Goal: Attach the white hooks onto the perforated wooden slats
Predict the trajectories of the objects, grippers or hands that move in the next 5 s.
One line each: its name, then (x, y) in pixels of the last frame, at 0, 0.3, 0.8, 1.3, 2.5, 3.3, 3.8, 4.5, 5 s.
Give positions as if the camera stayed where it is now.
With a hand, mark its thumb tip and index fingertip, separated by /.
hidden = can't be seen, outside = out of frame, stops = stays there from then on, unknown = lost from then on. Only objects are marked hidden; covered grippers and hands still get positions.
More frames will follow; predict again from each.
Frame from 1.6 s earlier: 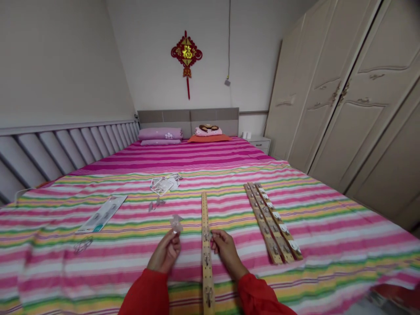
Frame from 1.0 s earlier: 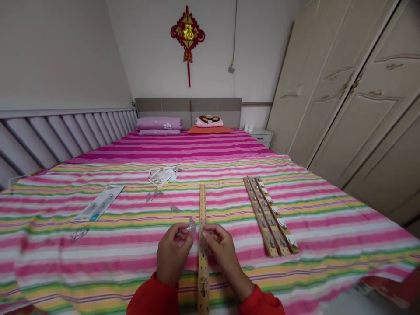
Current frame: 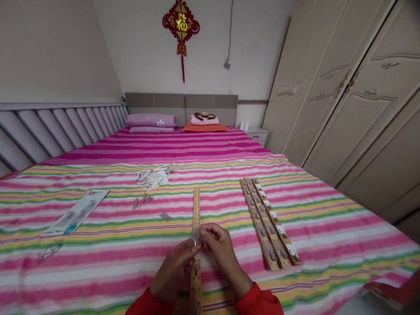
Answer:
clear adhesive hook: (196, 237) (195, 232) (195, 227) (196, 211) (196, 217) stops
left hand: (200, 244)/(200, 246) (195, 239)/(197, 239) (193, 224)/(192, 227) (194, 210)/(192, 213) (195, 217)/(192, 217) (195, 221)/(196, 214) (184, 219)/(185, 214) (162, 215)/(163, 214) (172, 217)/(169, 213)
right hand: (200, 231)/(200, 233) (201, 223)/(203, 228) (198, 215)/(200, 219) (198, 208)/(198, 205) (199, 216)/(199, 212) (199, 221)/(194, 212) (201, 216)/(198, 208) (204, 215)/(201, 214) (204, 214)/(203, 216)

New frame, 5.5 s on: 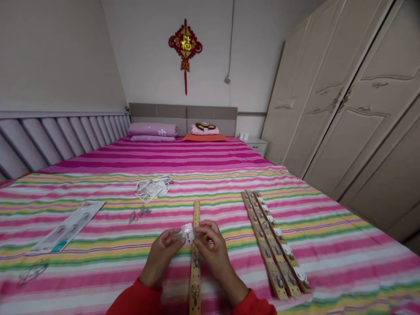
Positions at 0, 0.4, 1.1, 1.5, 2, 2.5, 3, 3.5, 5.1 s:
clear adhesive hook: (187, 234) (192, 252) (192, 269) (199, 231) (197, 218) (197, 217) (197, 218) stops
left hand: (187, 238)/(181, 229) (190, 249)/(184, 231) (190, 266)/(189, 230) (188, 225)/(186, 223) (196, 218)/(193, 217) (197, 217)/(194, 217) (196, 218)/(193, 220) (196, 219)/(194, 217) (188, 220)/(187, 214)
right hand: (196, 238)/(193, 232) (195, 240)/(191, 239) (195, 259)/(192, 258) (203, 231)/(204, 233) (199, 219)/(202, 220) stops

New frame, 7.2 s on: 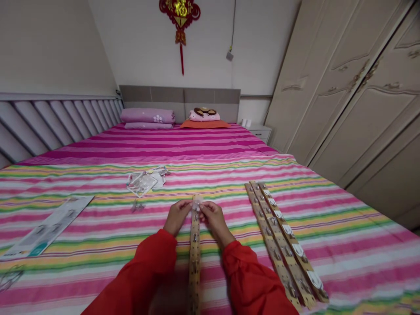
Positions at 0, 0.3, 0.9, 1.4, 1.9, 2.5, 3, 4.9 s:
perforated wooden slat: (195, 249) (195, 249) (195, 249) (195, 249) (195, 249) (195, 249) (195, 249) (241, 241)
left hand: (196, 204)/(195, 203) (195, 201)/(194, 201) (195, 201)/(193, 202) (195, 203)/(195, 198) (195, 205)/(197, 198) (190, 206)/(188, 200) (185, 226)/(187, 218) (183, 247)/(185, 242)
right hand: (200, 206)/(200, 207) (199, 201)/(201, 199) (199, 202)/(199, 201) (199, 203)/(198, 197) (199, 204)/(194, 198) (200, 205)/(200, 199) (209, 232)/(208, 221) outside

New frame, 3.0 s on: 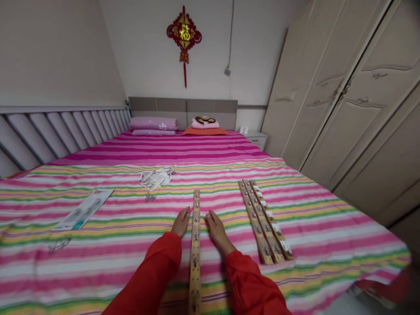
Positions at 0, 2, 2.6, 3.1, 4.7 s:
perforated wooden slat: (196, 238) (231, 219) (246, 219) (248, 222) (249, 224)
left hand: (189, 211)/(190, 206) (187, 224)/(189, 222) (187, 224)/(189, 222) (187, 224)/(189, 222) (187, 293)/(183, 256)
right hand: (207, 213)/(207, 208) (247, 281)/(239, 271) (256, 269)/(251, 262) (260, 269)/(254, 265) outside/(266, 264)

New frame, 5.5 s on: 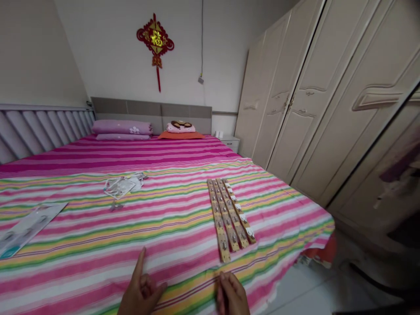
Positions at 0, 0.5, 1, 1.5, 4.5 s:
perforated wooden slat: (217, 216) (218, 216) (197, 221) (126, 210) (143, 233)
right hand: (220, 269)/(216, 281) (230, 251)/(223, 257) (198, 261)/(193, 261) (128, 259)/(123, 251) (147, 271)/(135, 270)

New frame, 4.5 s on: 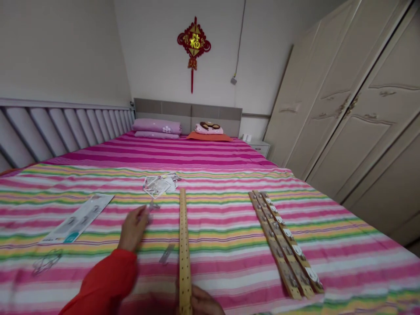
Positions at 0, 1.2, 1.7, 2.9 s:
perforated wooden slat: (270, 240) (270, 240) (238, 231) (171, 213)
right hand: (193, 299)/(177, 290) (304, 289)/(292, 286) (255, 286)/(249, 277) (179, 249)/(177, 240)

